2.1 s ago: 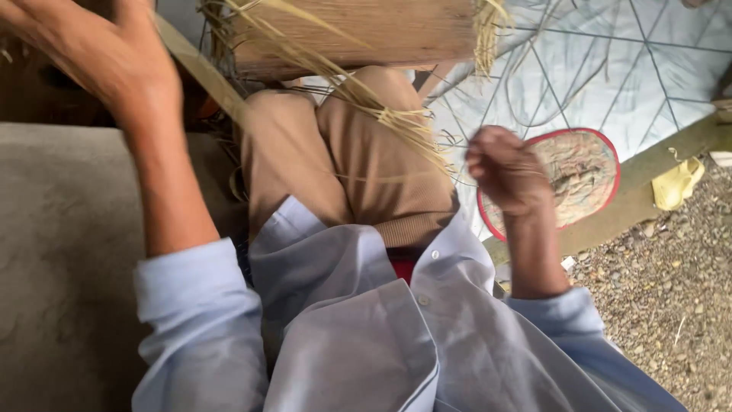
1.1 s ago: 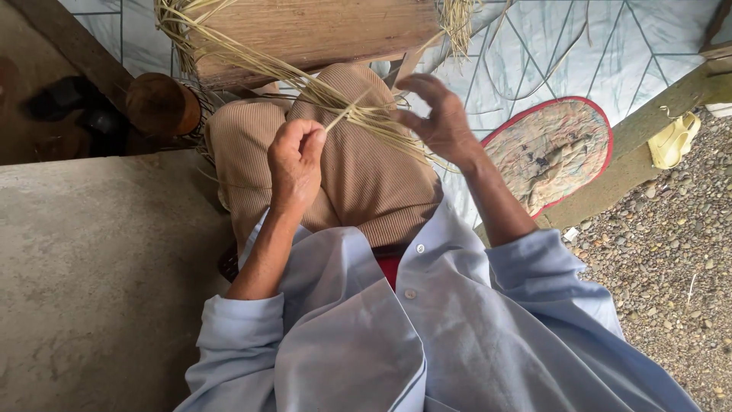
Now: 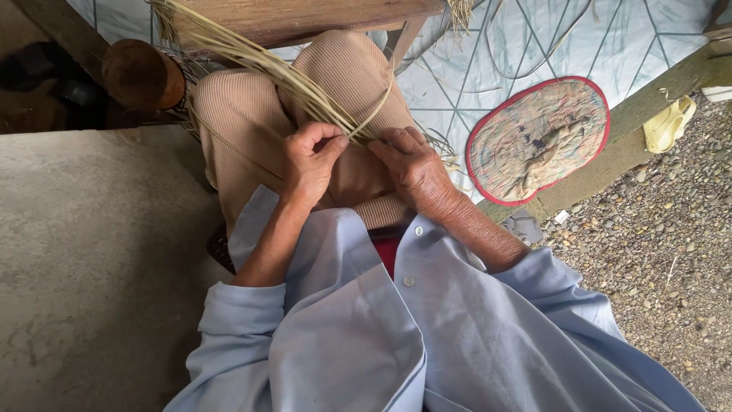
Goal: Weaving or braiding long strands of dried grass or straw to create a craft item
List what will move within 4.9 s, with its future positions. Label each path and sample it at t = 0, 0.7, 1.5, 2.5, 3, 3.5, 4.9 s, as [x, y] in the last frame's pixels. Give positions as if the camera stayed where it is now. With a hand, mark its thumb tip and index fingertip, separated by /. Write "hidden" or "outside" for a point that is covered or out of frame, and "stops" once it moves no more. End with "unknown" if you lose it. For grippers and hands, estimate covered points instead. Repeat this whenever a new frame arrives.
long dried straw strand: [379, 105] [361, 146] hidden hidden hidden hidden hidden
right hand: [388, 153]/[373, 146] [363, 142]/[351, 136] [338, 123]/[336, 121] [372, 147]/[372, 136] [366, 145]/[366, 154] [368, 127]/[357, 124] [349, 123]/[343, 122]

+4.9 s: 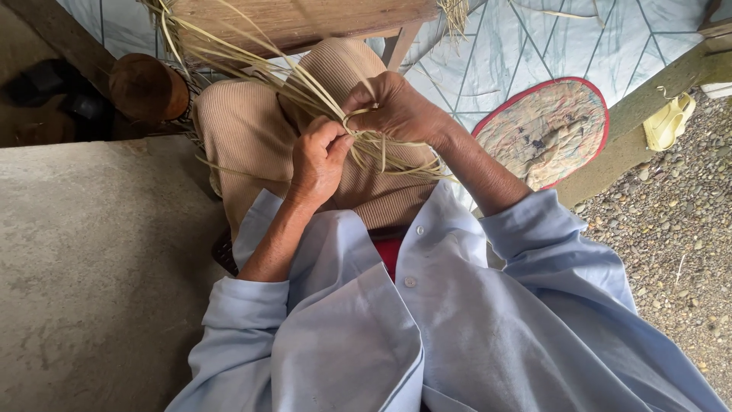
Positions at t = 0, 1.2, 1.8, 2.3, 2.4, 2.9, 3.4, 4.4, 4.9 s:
left hand: [352, 137]/[345, 141] [345, 131]/[343, 130] [351, 130]/[347, 127] [349, 127]/[343, 128] [347, 128]/[340, 131] [350, 128]/[345, 127] [350, 125]/[344, 128] [347, 127]/[337, 141] [349, 124]/[342, 137]
right hand: [346, 126]/[340, 125] [349, 144]/[351, 139] [354, 142]/[366, 126] [368, 140]/[370, 134] [369, 153]/[371, 137] [354, 144]/[361, 151] [361, 142]/[355, 143] [355, 115]/[363, 106] [348, 112]/[361, 101]

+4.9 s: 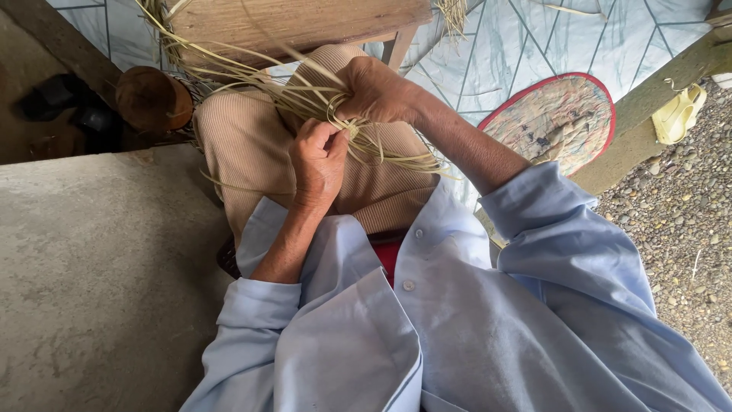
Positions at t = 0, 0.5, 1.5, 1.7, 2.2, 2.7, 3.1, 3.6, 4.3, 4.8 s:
left hand: [345, 129]/[338, 142] [334, 131]/[336, 137] [346, 127]/[340, 126] [358, 129]/[346, 131] [344, 124]/[338, 136] [344, 134]/[343, 135] [349, 135]/[343, 128] [346, 125]/[344, 123] [344, 127]/[345, 128] [204, 40]/[212, 48]
right hand: [344, 117]/[356, 106] [343, 148]/[357, 138] [351, 140]/[357, 136] [342, 124]/[352, 127] [357, 119]/[364, 113] [359, 153]/[371, 146] [360, 137]/[360, 117] [357, 145]/[372, 143] [357, 176]/[356, 127] [369, 154]/[360, 146]

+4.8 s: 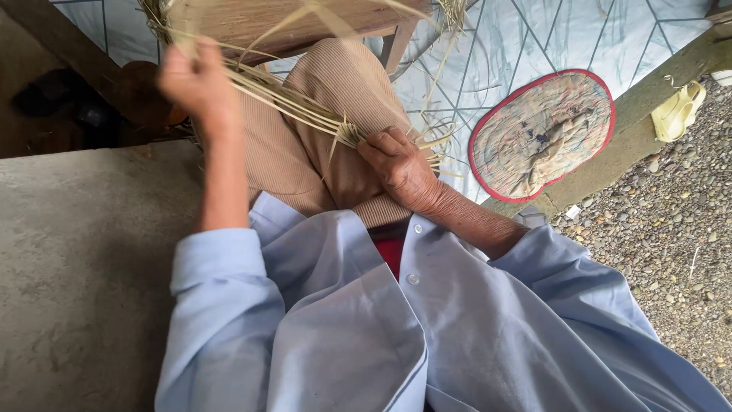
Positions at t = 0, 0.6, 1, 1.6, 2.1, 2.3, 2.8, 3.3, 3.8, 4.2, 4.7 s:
partly woven straw bundle: [347, 133] [346, 132] [345, 129] [346, 130] [346, 133] [345, 135] [350, 143] [354, 127] [344, 113] [342, 118] [344, 124]
left hand: [203, 35]/[211, 43] [333, 138]/[330, 132] [328, 141]/[333, 136] [329, 130]/[319, 124] [341, 136]/[335, 134] [343, 143]/[338, 139] [340, 145]/[337, 148] unknown
right hand: [368, 151]/[360, 143] [367, 155]/[358, 145] [369, 150]/[354, 140] [368, 151]/[354, 141] [408, 150]/[408, 148] [430, 145]/[429, 144] [357, 160]/[365, 163] [379, 138]/[377, 137] [364, 130]/[367, 129] [360, 127]/[365, 132] [361, 139]/[365, 140]

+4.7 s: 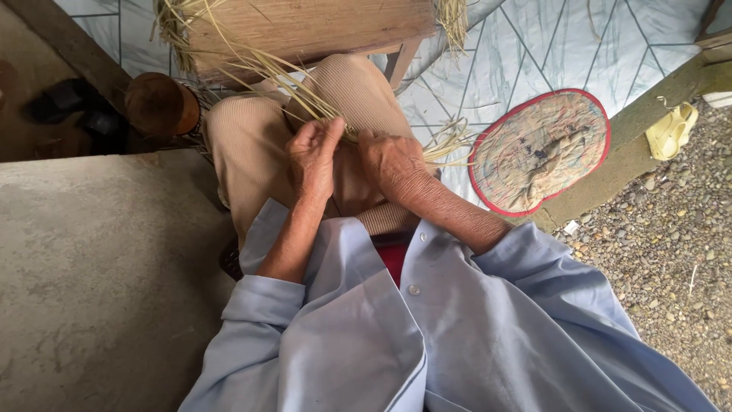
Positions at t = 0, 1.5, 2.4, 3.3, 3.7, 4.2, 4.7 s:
partly woven straw bundle: [350, 133] [350, 126] [353, 106] stops
long dried straw strand: hidden hidden outside [252, 34] [338, 135] [346, 135] [294, 115]
left hand: [341, 121]/[334, 125] [351, 121]/[343, 128] [324, 138]/[313, 136] [311, 126]/[311, 125] [331, 141]/[330, 143] [335, 135]/[334, 140] [212, 107]/[199, 95]
right hand: [366, 147]/[370, 149] outside [432, 103]/[421, 114] [421, 159]/[425, 162] [445, 118]/[445, 119] [391, 157]/[391, 159] [461, 155]/[463, 156]

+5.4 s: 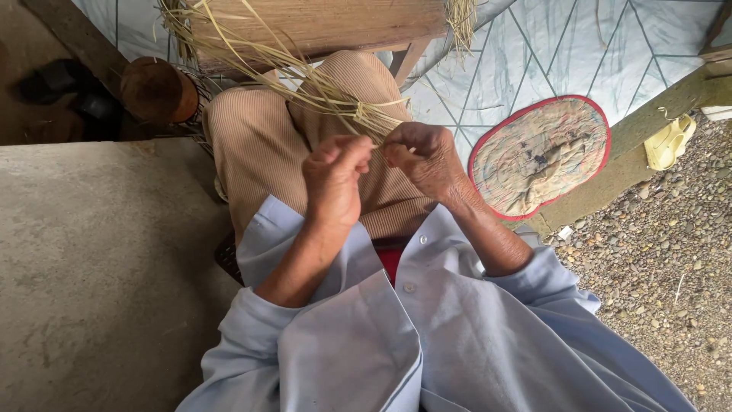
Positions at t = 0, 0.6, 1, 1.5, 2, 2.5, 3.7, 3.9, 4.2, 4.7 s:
long dried straw strand: [309, 97] [204, 64] [223, 107] [191, 82] [98, 90] [302, 112] [255, 98] [256, 99] [249, 91] [371, 159]
left hand: [369, 137]/[358, 141] [320, 123]/[311, 116] [380, 137]/[371, 135] [248, 126]/[236, 121] [253, 131]/[246, 130] [239, 125]/[213, 102] [171, 61]/[167, 68] [157, 62]/[160, 63] [154, 54]/[148, 55] [378, 160]/[372, 182]
right hand: [389, 147]/[384, 149] [410, 139]/[408, 143] [390, 145]/[388, 148] [431, 131]/[425, 130] [457, 112]/[454, 110] [411, 147]/[417, 159] [481, 207]/[472, 211] [464, 194]/[466, 201] [466, 188]/[466, 192] [379, 160]/[384, 164]

